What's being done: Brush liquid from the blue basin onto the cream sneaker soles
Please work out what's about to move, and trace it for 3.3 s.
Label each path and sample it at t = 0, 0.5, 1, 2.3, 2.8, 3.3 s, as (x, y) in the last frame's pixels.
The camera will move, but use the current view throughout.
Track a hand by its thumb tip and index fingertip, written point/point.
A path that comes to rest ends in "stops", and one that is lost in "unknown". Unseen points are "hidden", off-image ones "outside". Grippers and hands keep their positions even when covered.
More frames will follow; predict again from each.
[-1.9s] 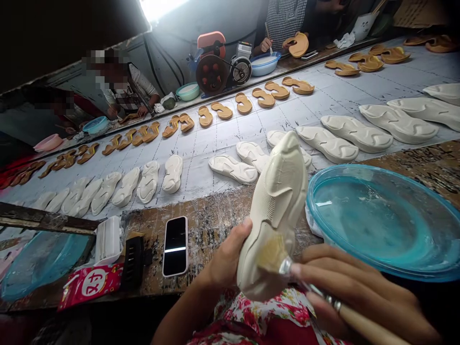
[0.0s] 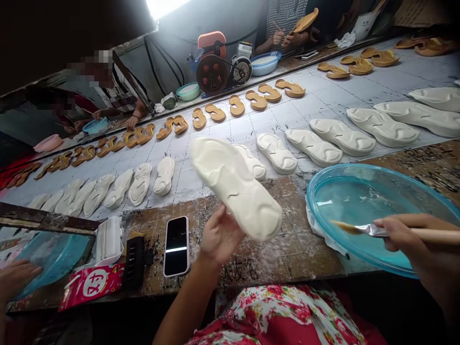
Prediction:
cream sneaker sole: (235, 189) (255, 237) (278, 243) (244, 210) (257, 220) (270, 235)
wooden-handled paintbrush: (399, 233) hidden hidden (289, 287) (340, 288) (377, 197)
left hand: (226, 203)/(243, 193) (247, 212)/(271, 215) (265, 234)/(288, 243) (214, 197)/(240, 184) (260, 195)/(286, 192) (252, 214)/(279, 224)

